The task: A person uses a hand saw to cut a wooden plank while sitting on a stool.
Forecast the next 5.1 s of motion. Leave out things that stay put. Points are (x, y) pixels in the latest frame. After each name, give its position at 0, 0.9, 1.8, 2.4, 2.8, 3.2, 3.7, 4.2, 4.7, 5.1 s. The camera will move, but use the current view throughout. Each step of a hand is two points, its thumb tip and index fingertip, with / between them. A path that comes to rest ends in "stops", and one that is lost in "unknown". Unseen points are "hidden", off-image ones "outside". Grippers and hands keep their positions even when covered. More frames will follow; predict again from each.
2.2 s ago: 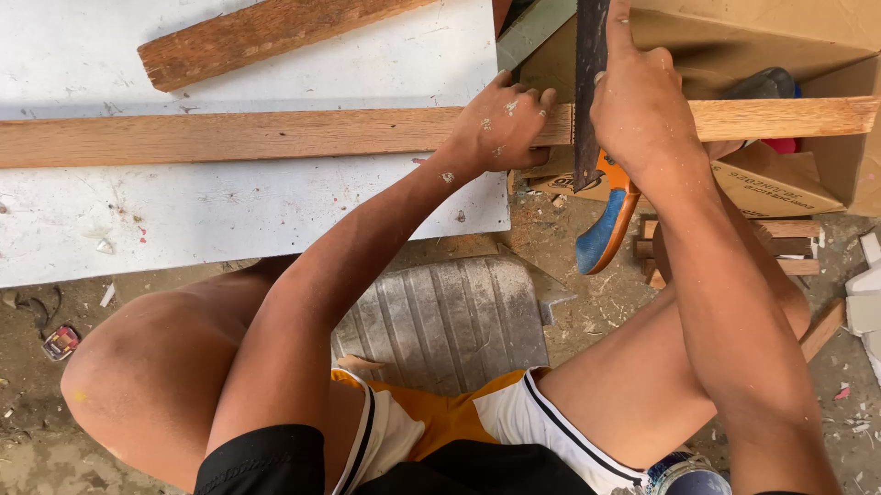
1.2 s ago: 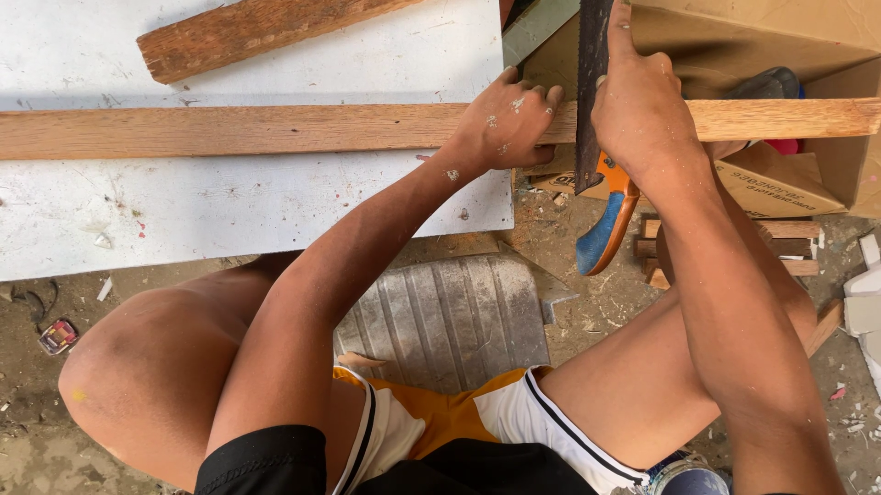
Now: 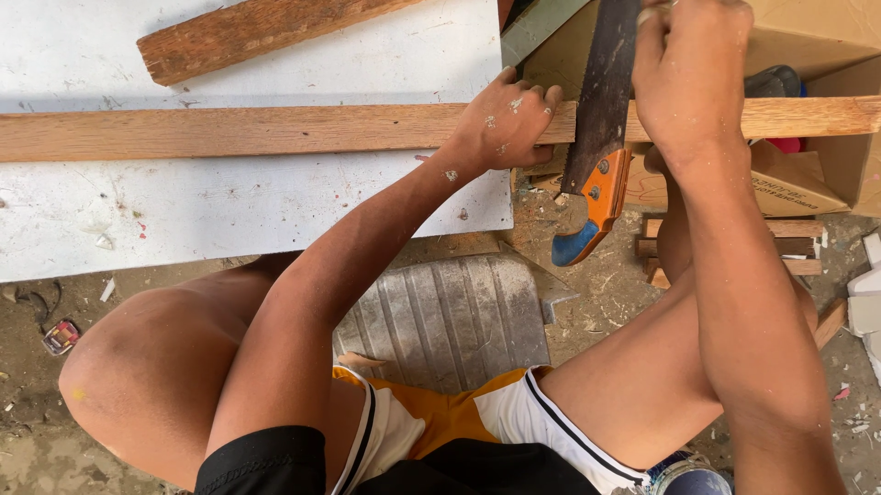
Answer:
hand saw with orange and blue handle: (600, 117) (596, 118) (592, 120) (598, 105) (594, 91) (598, 109) (591, 274) (601, 93) (599, 96) (597, 126)
left hand: (547, 157)/(546, 101) (548, 158)/(544, 102) (548, 157)/(543, 99) (529, 141)/(544, 102) (533, 146)/(527, 122) (545, 150)/(521, 130) (536, 146)/(520, 120) (537, 144)/(518, 123) (536, 143)/(518, 121) (539, 150)/(523, 125)
right hand: (666, 9)/(666, 36) (614, 35)/(620, 25) (595, 53)/(594, 16) (567, 230)/(584, 218) (578, 184)/(581, 198) (584, 216)/(586, 229) (586, 404)/(577, 430) (585, 189)/(594, 217) (584, 191)/(579, 198) (586, 221)/(631, 178)

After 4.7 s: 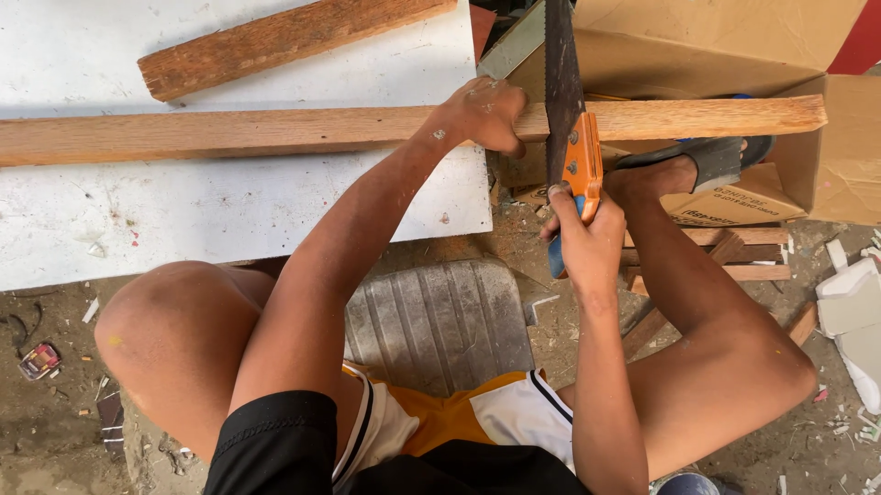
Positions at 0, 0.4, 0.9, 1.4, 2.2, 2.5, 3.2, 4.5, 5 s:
hand saw with orange and blue handle: (564, 107) (563, 134) (564, 281) (565, 112) (562, 175) (561, 99) (567, 267) (560, 285) (549, 75)
long light wooden plank: (407, 127) (407, 126) (411, 127) (403, 129) (407, 127) (399, 127) (404, 126) (394, 134) (388, 134)
left hand: (513, 153)/(496, 134) (516, 160)/(500, 137) (519, 160)/(502, 131) (508, 152)/(495, 134) (512, 158)/(501, 136) (517, 154)/(496, 137) (513, 157)/(506, 134) (516, 153)/(513, 124) (520, 158)/(511, 117)
right hand: (556, 193)/(552, 200) (558, 220)/(596, 179) (566, 394)/(603, 359) (570, 205)/(602, 145) (567, 283)/(595, 233) (577, 194)/(597, 124) (575, 391)/(610, 343) (567, 402)/(594, 364) (573, 154)/(586, 101)

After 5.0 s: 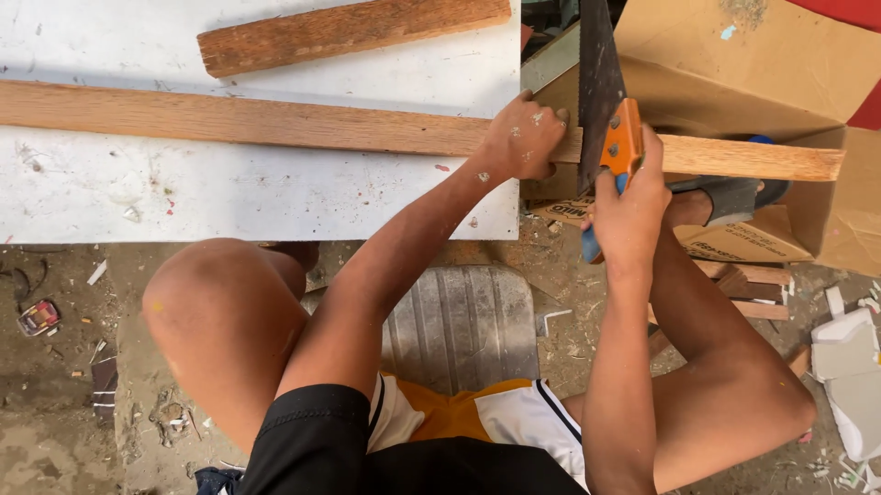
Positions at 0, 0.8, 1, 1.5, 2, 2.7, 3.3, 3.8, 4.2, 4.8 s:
hand saw with orange and blue handle: (602, 96) (594, 255) (599, 141) (590, 187) (598, 162) (610, 96) stops
left hand: (552, 173)/(548, 132) (562, 125)/(554, 125) (557, 129)/(555, 119) (578, 121)/(561, 113) (567, 110)/(559, 110) (571, 109)/(559, 109) (585, 32)/(586, 36) (582, 15)/(590, 90) (581, 19)/(593, 89) (587, 21)/(585, 84)
right hand: (615, 175)/(634, 126) (593, 354)/(633, 316) (599, 218)/(632, 178) (585, 278)/(622, 243) (596, 238)/(629, 211) (623, 155)/(626, 146) (618, 159)/(622, 148) stops

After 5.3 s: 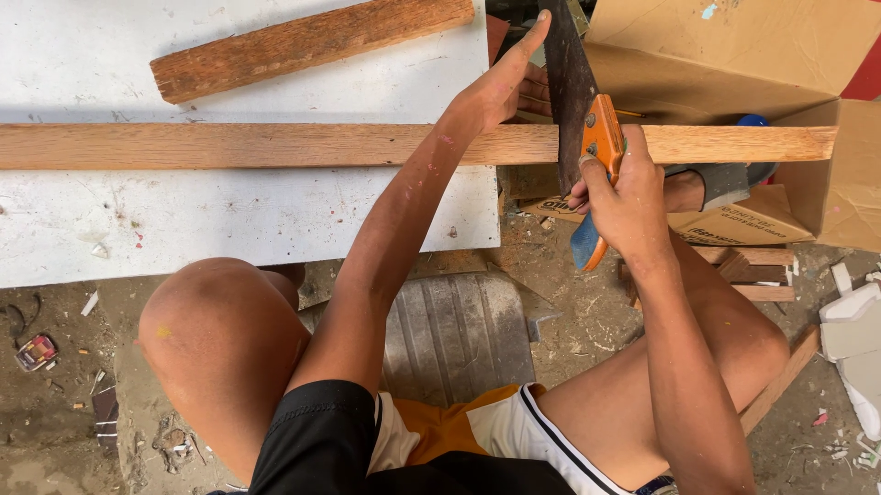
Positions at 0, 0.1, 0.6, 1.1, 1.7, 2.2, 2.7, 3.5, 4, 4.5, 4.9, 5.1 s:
hand saw with orange and blue handle: (575, 96) (576, 97) (577, 96) (579, 105) (584, 76) (584, 81) (587, 77) (581, 74) stops
left hand: (545, 11)/(561, 84) (546, 15)/(561, 80) (555, 20)/(557, 79) (574, 77)/(568, 75) (567, 80)/(577, 71) (564, 94)/(578, 65) (565, 98)/(564, 94) (558, 100)/(563, 92) (540, 85)/(550, 76) (518, 84)/(531, 56) (517, 57)/(527, 31) (518, 54)/(527, 31)
right hand: (590, 162)/(595, 148) (591, 162)/(595, 149) (589, 165)/(595, 147) (590, 174)/(596, 163) (597, 137)/(602, 120) (587, 147)/(601, 129) (594, 143)/(606, 125) (592, 131)/(599, 121) (602, 127)/(608, 106) stops

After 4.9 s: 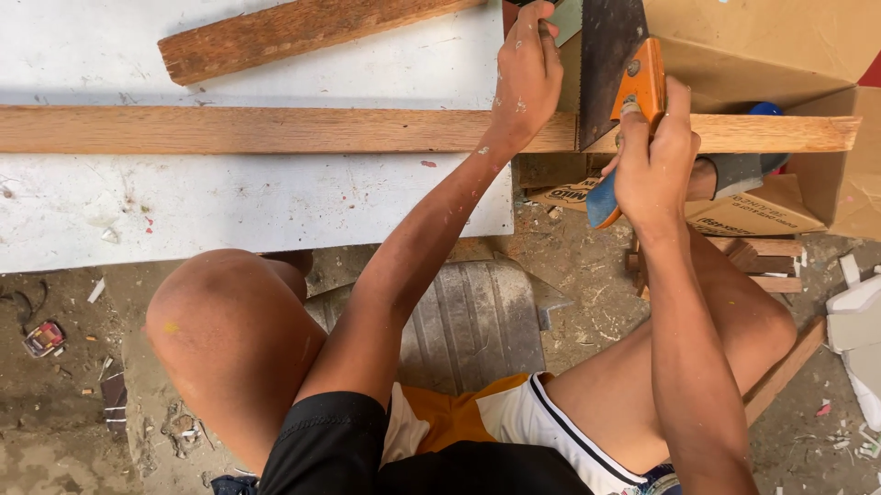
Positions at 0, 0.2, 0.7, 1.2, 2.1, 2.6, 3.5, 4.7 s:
left hand: (537, 37)/(550, 10) (539, 35)/(550, 10) (538, 35)/(551, 12) (540, 35)/(552, 13) (582, 45)/(585, 50) (590, 50)/(567, 70) (581, 54)/(548, 66) (591, 60)/(578, 69)
right hand: (637, 112)/(642, 84) (633, 108)/(639, 81) (648, 106)/(650, 89) (638, 114)/(643, 87) (619, 123)/(629, 98) (624, 107)/(633, 94) (606, 103)/(613, 88) (607, 121)/(621, 106)

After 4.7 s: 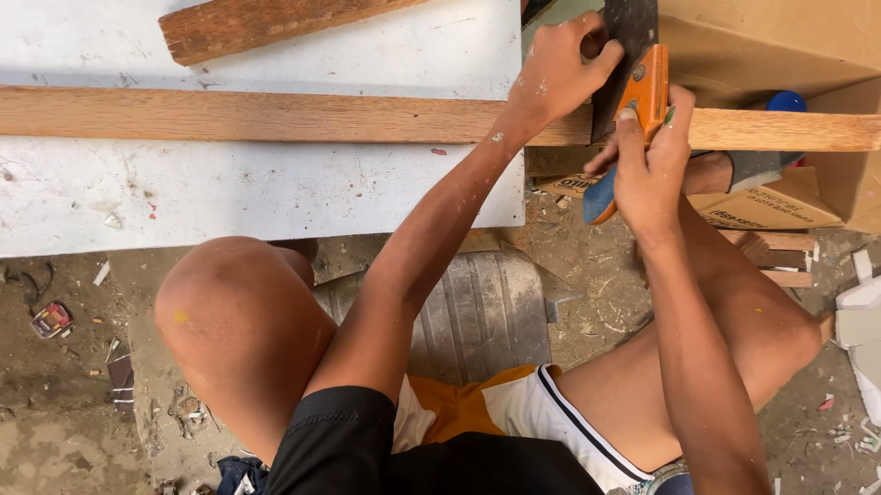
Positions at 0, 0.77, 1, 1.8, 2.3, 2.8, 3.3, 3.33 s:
hand saw with orange and blue handle: (632, 48) (631, 50) (633, 48) (626, 40) (627, 27) (629, 27) (616, 41) (614, 41)
left hand: (612, 45)/(598, 55) (612, 41)/(590, 56) (614, 43)/(596, 57) (617, 33)/(605, 49) (626, 44)/(601, 73) (629, 45)/(608, 65) (564, 102)/(564, 91) (564, 101)/(564, 92)
right hand: (628, 111)/(644, 96) (634, 109)/(633, 105) (616, 115)/(634, 108) (672, 97)/(643, 124) (653, 96)/(643, 95) (631, 117)/(589, 156) (596, 150)/(609, 172) (597, 149)/(611, 172)

